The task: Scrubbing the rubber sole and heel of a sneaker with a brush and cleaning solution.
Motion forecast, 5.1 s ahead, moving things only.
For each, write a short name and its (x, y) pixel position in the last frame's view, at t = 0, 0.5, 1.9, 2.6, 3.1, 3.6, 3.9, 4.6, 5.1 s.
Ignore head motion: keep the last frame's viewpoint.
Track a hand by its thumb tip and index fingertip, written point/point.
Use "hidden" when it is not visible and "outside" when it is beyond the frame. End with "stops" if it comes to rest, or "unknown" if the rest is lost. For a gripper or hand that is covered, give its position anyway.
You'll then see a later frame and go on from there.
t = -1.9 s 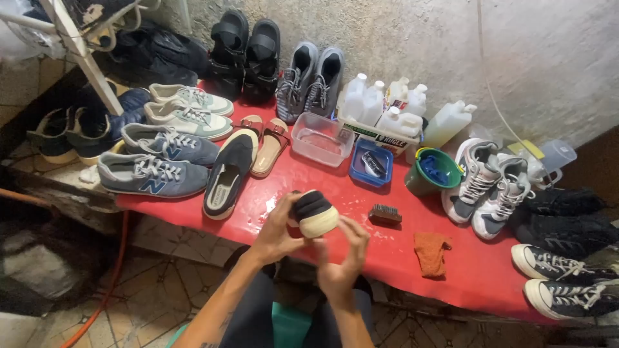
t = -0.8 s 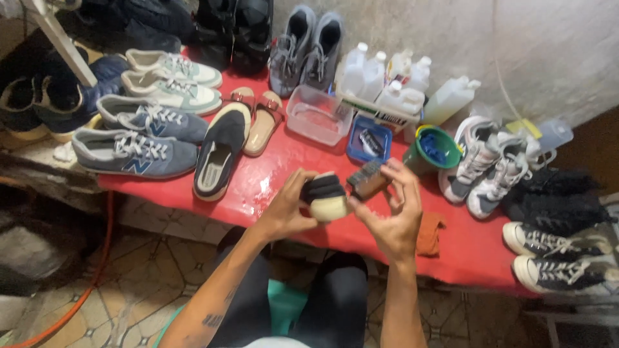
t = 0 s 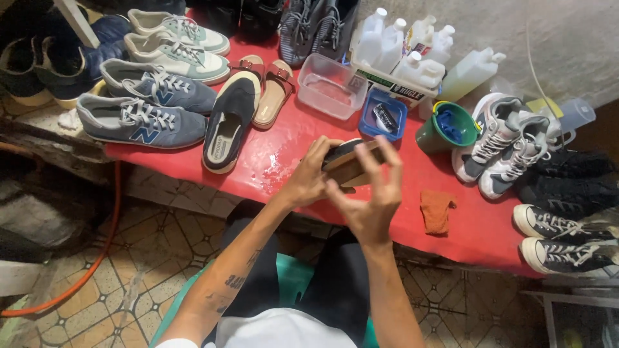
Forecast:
black slip-on sneaker with cream sole: (339, 155) (339, 158) (339, 161) (342, 163) (341, 171) (317, 173) (317, 171) (335, 175) (333, 174)
wooden scrub brush: (354, 164) (358, 168) (363, 169) (364, 173) (371, 175) (337, 177) (338, 182) (380, 166) (374, 171)
left hand: (336, 187)/(346, 146) (345, 188)/(348, 150) (340, 198)/(345, 155) (343, 199)/(348, 158) (343, 162)/(355, 161) (337, 159)/(344, 158) stops
right hand: (331, 176)/(358, 146) (333, 175)/(365, 148) (341, 172)/(374, 147) (340, 181)/(372, 154) (342, 184)/(374, 158) (315, 194)/(328, 166) (317, 194)/(335, 167) (349, 171)/(390, 153) (347, 177)/(385, 161)

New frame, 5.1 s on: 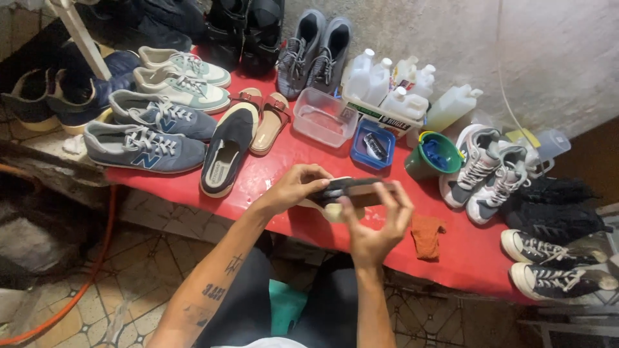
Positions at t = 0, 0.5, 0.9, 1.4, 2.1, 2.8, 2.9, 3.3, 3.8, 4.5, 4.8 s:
wooden scrub brush: (366, 194) (352, 193) (353, 194) (348, 197) (358, 190) (341, 199) (361, 192) (347, 199) (352, 199) (361, 196) (370, 197)
left hand: (332, 184)/(336, 180) (326, 187)/(334, 177) (330, 228)/(331, 179) (322, 233)/(325, 189) (321, 246)/(322, 187) (326, 243)/(327, 191) (326, 240)/(328, 187) (334, 229)/(328, 194) (331, 223)/(336, 195) (333, 222)/(344, 191) (331, 232)/(342, 199)
right hand: (341, 199)/(376, 185) (330, 204)/(367, 185) (330, 207)/(365, 181) (332, 208)/(359, 185) (341, 199)/(362, 178) (319, 212)/(347, 181) (339, 200)/(369, 179) (325, 205)/(356, 181) (325, 212)/(357, 187) (334, 205)/(369, 188) (342, 202)/(373, 188)

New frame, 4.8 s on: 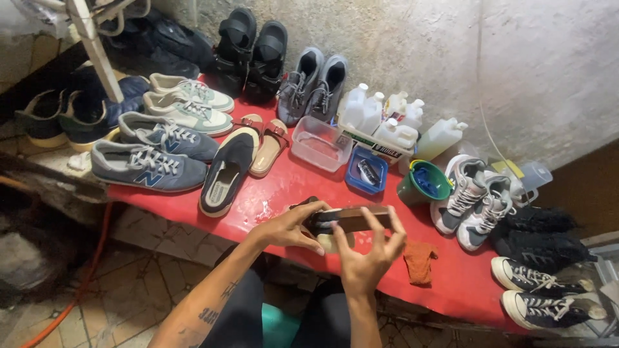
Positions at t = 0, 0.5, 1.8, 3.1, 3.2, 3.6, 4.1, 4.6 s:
black slip-on sneaker with cream sole: (323, 224) (320, 219) (310, 224) (316, 227) (316, 229) (293, 242) (298, 238) (299, 236)
wooden scrub brush: (361, 218) (354, 217) (339, 226) (325, 245) (341, 232) (325, 237) (330, 232) (329, 231)
left hand: (324, 252)/(335, 221) (325, 243)/(335, 212) (324, 211)/(317, 218) (322, 212)/(319, 220) (318, 210)/(316, 218) (305, 218)/(304, 226) (301, 218)/(298, 226) (304, 211)/(297, 222)
right hand: (335, 223)/(363, 209) (330, 223)/(361, 209) (313, 234)/(343, 216) (303, 260)/(327, 234) (329, 245)/(352, 226) (313, 250)/(329, 230) (318, 242)/(335, 226) (314, 238)/(334, 222)

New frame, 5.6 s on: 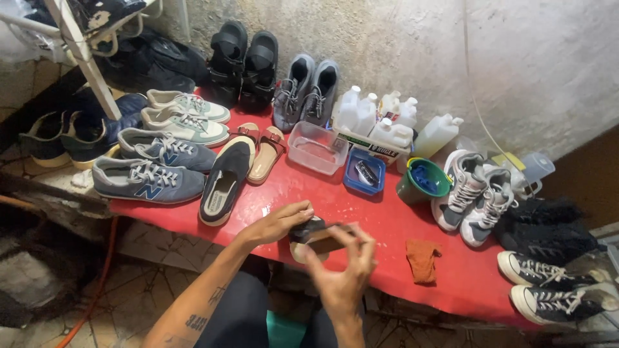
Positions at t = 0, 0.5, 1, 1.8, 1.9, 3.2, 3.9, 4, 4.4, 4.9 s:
black slip-on sneaker with cream sole: (305, 234) (309, 239) (305, 237) (305, 242) (303, 241) (321, 228) (321, 229) (325, 231) (324, 230) (315, 231)
wooden scrub brush: (328, 240) (342, 237) (325, 245) (336, 228) (320, 234) (333, 245) (335, 247) (316, 259) (338, 250) (323, 252)
left hand: (314, 214)/(304, 222) (314, 215)/(305, 226) (311, 214)/(304, 225) (311, 215)/(304, 226) (311, 215)/(305, 226) (329, 210)/(317, 219) (333, 215)/(322, 223) (333, 215)/(323, 223) (330, 214)/(320, 224) (323, 215)/(315, 224)
right hand: (300, 251)/(330, 229) (325, 245)/(349, 229) (320, 257)/(333, 231) (323, 235)/(341, 217) (317, 244)/(332, 222) (310, 253)/(337, 238) (310, 254)/(335, 235) (286, 274)/(304, 248) (312, 257)/(338, 242) (307, 270)/(328, 243)

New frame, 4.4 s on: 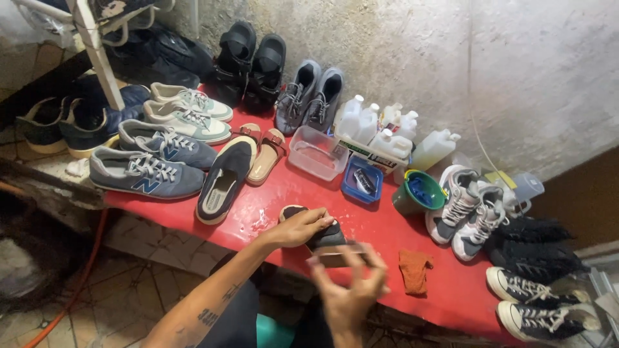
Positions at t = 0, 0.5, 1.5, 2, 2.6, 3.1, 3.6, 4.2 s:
black slip-on sneaker with cream sole: (325, 235) (316, 236) (305, 244) (312, 232) (312, 225) (307, 202) (314, 204) (301, 208)
wooden scrub brush: (340, 255) (326, 256) (335, 235) (323, 251) (363, 242) (359, 248) stops
orange cloth: (415, 272) (415, 272) (415, 272) (415, 272) (415, 272) (419, 264) (414, 257) (309, 223)
left hand: (332, 219)/(321, 229) (326, 220)/(316, 228) (312, 220)/(305, 230) (325, 221)/(316, 229) (306, 205)/(302, 211) (292, 192)/(303, 192) (300, 196)/(309, 192) (309, 223)/(314, 214)
right hand: (313, 261)/(340, 248) (308, 274)/(331, 248) (321, 245)/(339, 227) (300, 271)/(325, 246) (348, 245)/(369, 240) (405, 267)/(425, 264) (436, 252)/(419, 243) (321, 251)/(312, 223)

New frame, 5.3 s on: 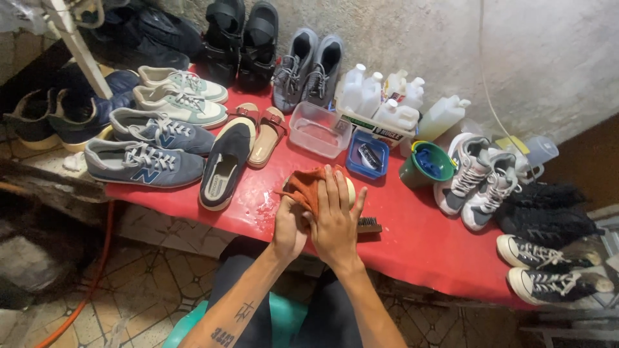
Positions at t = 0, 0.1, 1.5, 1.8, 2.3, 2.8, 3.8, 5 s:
black slip-on sneaker with cream sole: (314, 186) (313, 186) (311, 177) (306, 171) (298, 164) (296, 162) (314, 169) (311, 212)
orange cloth: (308, 187) (307, 188) (323, 200) (312, 196) (305, 215) (293, 219) (338, 237) (435, 258)
left hand: (301, 198)/(307, 200) (301, 194)/(308, 195) (311, 195)/(315, 166) (307, 193)/(312, 162) (286, 185)/(292, 161) (285, 183)/(292, 153) (296, 172)/(309, 161) (295, 259)/(303, 247)
right hand: (299, 211)/(319, 178) (300, 215)/(318, 179) (307, 219)/(299, 202) (289, 212)/(283, 216) (307, 219)/(295, 236) (297, 224)/(284, 231) (365, 231)/(368, 223) (363, 236)/(377, 218)

